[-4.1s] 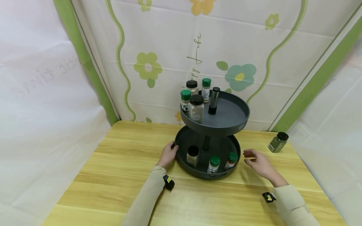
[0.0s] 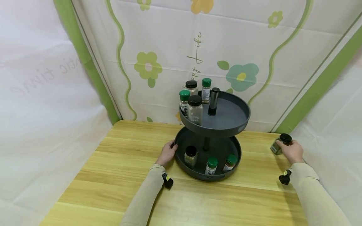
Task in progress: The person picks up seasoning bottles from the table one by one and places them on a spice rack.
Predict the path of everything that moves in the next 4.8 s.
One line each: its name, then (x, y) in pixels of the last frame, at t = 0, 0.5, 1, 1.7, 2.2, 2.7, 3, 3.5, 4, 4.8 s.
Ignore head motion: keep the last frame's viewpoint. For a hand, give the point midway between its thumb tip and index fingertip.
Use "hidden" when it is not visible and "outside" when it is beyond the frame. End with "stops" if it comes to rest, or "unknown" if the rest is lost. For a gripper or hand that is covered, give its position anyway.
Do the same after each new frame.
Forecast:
black-capped jar of green herbs: (281, 144) (280, 144) (276, 146) (268, 144) (261, 141) (255, 141) (250, 141) (240, 142) (236, 145) (236, 147)
right hand: (285, 143) (283, 145) (279, 145) (271, 144) (263, 141) (257, 140) (252, 140) (242, 142) (238, 146) (237, 148)

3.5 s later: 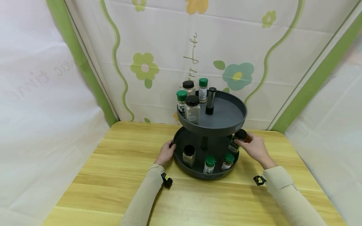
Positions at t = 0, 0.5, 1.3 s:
right hand: (239, 140) (235, 144) (234, 147)

